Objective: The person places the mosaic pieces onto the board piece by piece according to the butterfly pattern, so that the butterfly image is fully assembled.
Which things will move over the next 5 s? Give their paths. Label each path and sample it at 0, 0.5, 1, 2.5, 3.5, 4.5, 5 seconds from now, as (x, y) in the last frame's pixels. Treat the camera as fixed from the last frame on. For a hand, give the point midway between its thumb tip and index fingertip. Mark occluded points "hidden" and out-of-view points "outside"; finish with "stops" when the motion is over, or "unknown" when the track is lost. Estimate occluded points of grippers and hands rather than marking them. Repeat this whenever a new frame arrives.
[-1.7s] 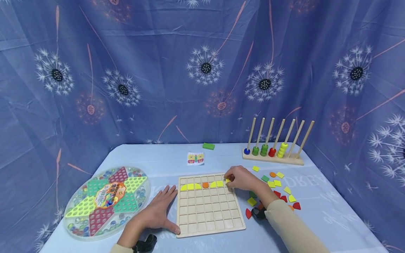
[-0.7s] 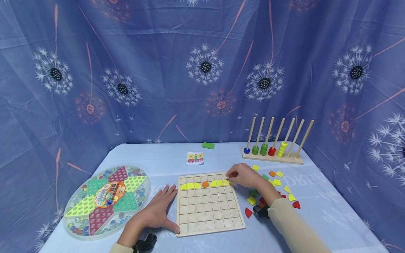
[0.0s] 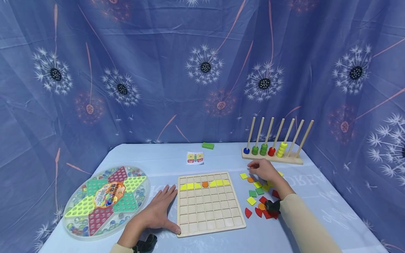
yellow square mosaic tile: (244, 176) (243, 176) (239, 176) (184, 193) stops
right hand: (248, 170) (244, 179) (239, 180) (185, 196) (209, 185) (249, 180) (245, 180)

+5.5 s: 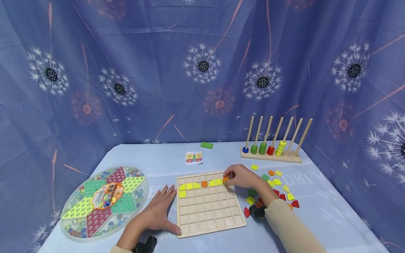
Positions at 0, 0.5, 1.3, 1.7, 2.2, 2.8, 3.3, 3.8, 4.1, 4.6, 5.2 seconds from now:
orange round mosaic tile: (225, 180) (208, 185) (190, 192) stops
yellow square mosaic tile: (256, 184) (256, 184) (256, 184) (256, 184) (256, 184) (255, 184) (253, 183) (254, 184) (240, 183) (214, 188) (198, 192)
right hand: (224, 182) (207, 190) (189, 196) (194, 194) (221, 185) (256, 185) (253, 186) (253, 188) (240, 186) (213, 192) (197, 195)

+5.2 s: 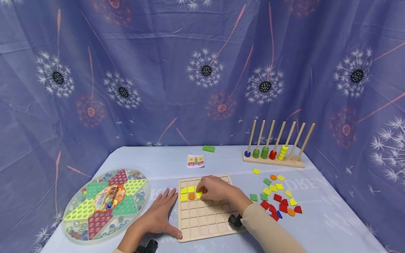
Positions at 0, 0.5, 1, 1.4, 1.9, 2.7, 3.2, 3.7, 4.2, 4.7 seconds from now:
green square mosaic tile: (267, 181) (267, 181) (267, 181) (267, 181) (266, 181) (250, 183) (228, 186) (209, 193) stops
right hand: (199, 198) (199, 198) (216, 189) (241, 182) (266, 184) (251, 185) (227, 188) (208, 196) (208, 196) (238, 173)

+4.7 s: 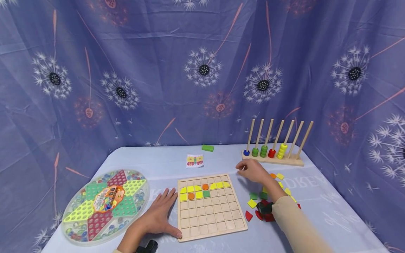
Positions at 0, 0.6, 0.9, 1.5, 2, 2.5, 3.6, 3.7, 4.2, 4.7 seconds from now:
yellow square mosaic tile: (255, 170) (255, 170) (245, 174) (219, 187) (214, 193) stops
orange round mosaic tile: (262, 209) (262, 209) (262, 209) hidden hidden hidden (258, 203) (256, 199) (258, 195) (257, 195)
right hand: (237, 172) (255, 173) (245, 177) (219, 189) (213, 196) (228, 189) (257, 200) stops

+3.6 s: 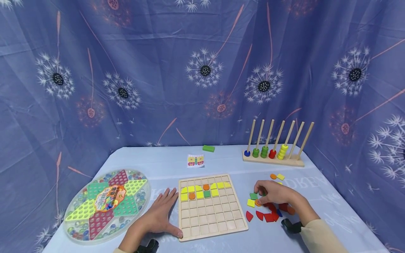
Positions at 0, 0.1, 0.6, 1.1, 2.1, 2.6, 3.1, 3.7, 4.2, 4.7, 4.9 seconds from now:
orange round mosaic tile: (258, 203) (257, 200) (258, 195) (257, 195) (236, 190) (222, 190) stops
green square mosaic tile: (254, 196) (253, 193) (251, 191) (247, 191) stops
right hand: (257, 200) (258, 199) (259, 199) (257, 199) (236, 194) (222, 194) (221, 195) (225, 195) (244, 189) (251, 202) (251, 206)

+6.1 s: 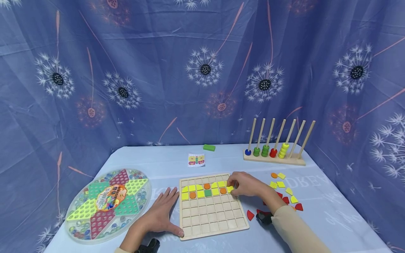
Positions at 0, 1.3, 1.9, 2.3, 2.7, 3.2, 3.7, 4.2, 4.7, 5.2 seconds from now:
yellow trapezoid mosaic tile: (289, 191) (289, 191) (289, 191) (289, 191) (289, 191) (290, 188) (293, 186) (290, 187) (282, 184) (250, 183)
right hand: (230, 193) (249, 181) (273, 174) (277, 177) (282, 186) (289, 192) (295, 190) (290, 191) (282, 189) (251, 186)

